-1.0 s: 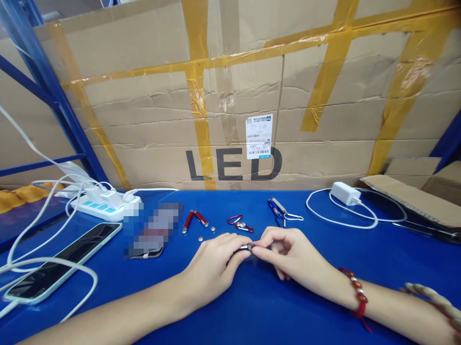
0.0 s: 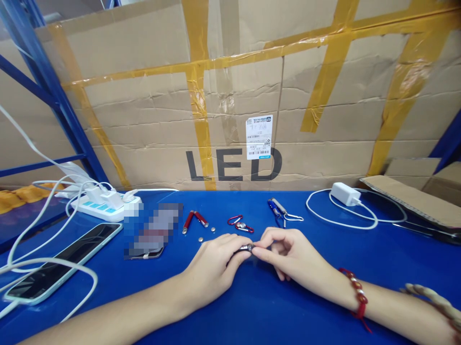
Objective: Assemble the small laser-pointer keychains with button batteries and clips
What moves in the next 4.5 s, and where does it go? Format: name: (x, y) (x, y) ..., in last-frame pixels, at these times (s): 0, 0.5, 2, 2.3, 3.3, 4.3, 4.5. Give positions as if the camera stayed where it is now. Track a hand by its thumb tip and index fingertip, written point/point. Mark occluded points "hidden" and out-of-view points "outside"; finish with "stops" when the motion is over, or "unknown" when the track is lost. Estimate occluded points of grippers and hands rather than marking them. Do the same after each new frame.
black laser-pointer keychain with clip: (246, 248) (245, 249) (242, 243) (242, 245) (224, 225) (232, 229) (238, 241)
left hand: (247, 251)/(256, 252) (247, 250)/(256, 252) (247, 244)/(254, 243) (246, 244)/(254, 243) (228, 224)/(232, 233) (233, 228)/(236, 237) (237, 245)/(243, 247)
right hand: (251, 249)/(259, 256) (251, 250)/(259, 257) (249, 248)/(252, 249) (247, 247)/(252, 250) (227, 219)/(234, 228) (234, 225)/(239, 231) (240, 243)/(250, 244)

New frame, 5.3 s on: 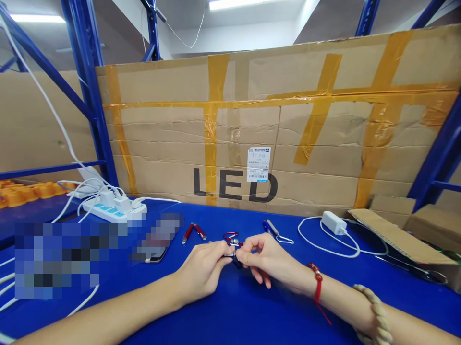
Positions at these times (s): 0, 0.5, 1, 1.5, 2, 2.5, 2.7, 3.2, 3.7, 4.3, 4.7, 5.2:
black laser-pointer keychain with clip: (232, 256) (232, 248) (229, 240) (229, 240) (232, 242) (231, 249) (232, 252) (233, 256) (232, 254) stops
left hand: (227, 255)/(231, 263) (230, 250)/(242, 237) (228, 242)/(236, 235) (228, 240)/(237, 240) (230, 245)/(239, 244) (231, 251)/(237, 253) (230, 254)/(232, 259) (230, 257)/(231, 262) (231, 256)/(232, 262) (232, 256)/(234, 259) stops
right hand: (230, 255)/(242, 263) (237, 241)/(246, 258) (235, 239)/(243, 255) (236, 241)/(233, 243) (236, 239)/(236, 244) (237, 251)/(241, 254) (236, 253)/(244, 259) (233, 259)/(245, 261) (232, 253)/(247, 258) (234, 248)/(246, 256) stops

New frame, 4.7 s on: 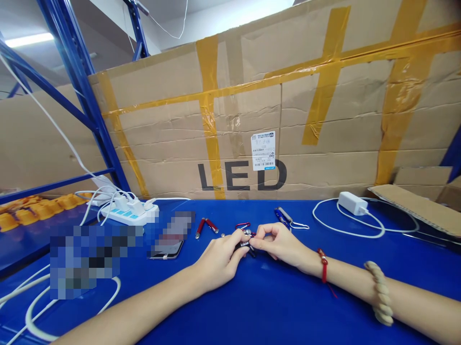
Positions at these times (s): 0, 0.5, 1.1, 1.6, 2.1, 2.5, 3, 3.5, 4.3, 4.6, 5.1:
black laser-pointer keychain with clip: (245, 244) (244, 243) (246, 243) (245, 244) (245, 243) (244, 244) (246, 246) (248, 255) (246, 235) (247, 237) (249, 247)
left hand: (246, 247)/(248, 251) (246, 247)/(249, 249) (246, 246)/(247, 250) (246, 246)/(250, 249) (246, 247)/(249, 248) (246, 246)/(250, 249) (248, 249)/(252, 247) (248, 256)/(253, 257) (243, 237)/(251, 239) (244, 239)/(252, 242) (245, 249)/(254, 254)
right hand: (247, 240)/(259, 246) (248, 239)/(259, 245) (248, 238)/(259, 245) (247, 238)/(259, 244) (247, 237)/(260, 245) (247, 238)/(260, 245) (250, 245)/(264, 246) (252, 263)/(264, 255) (252, 235)/(247, 225) (251, 238)/(249, 237) (252, 249)/(254, 256)

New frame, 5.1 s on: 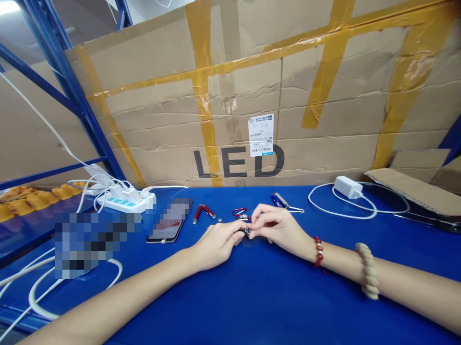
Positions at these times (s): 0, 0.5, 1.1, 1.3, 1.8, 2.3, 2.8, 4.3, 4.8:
black laser-pointer keychain with clip: (245, 230) (244, 232) (241, 229) (241, 229) (241, 223) stops
left hand: (241, 232)/(250, 236) (242, 234)/(250, 239) (242, 230)/(247, 232) (243, 230)/(247, 233) (243, 226)/(249, 224) (245, 228)/(255, 221) (239, 224)/(247, 223) stops
right hand: (247, 231)/(250, 238) (245, 236)/(256, 239) (243, 230)/(258, 235) (243, 229)/(258, 235) (244, 220)/(256, 229) (244, 225)/(257, 232) (245, 223)/(244, 216) (249, 226)/(255, 232) (245, 227)/(254, 232)

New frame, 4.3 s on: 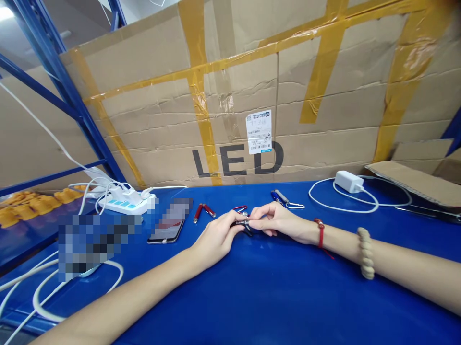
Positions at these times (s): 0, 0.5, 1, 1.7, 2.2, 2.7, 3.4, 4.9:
right hand: (249, 224)/(254, 230) (245, 225)/(254, 230) (247, 221)/(245, 218) (250, 227)/(251, 235) (247, 231)/(261, 236) (244, 226)/(257, 231) (242, 221)/(247, 224) (247, 217)/(259, 228)

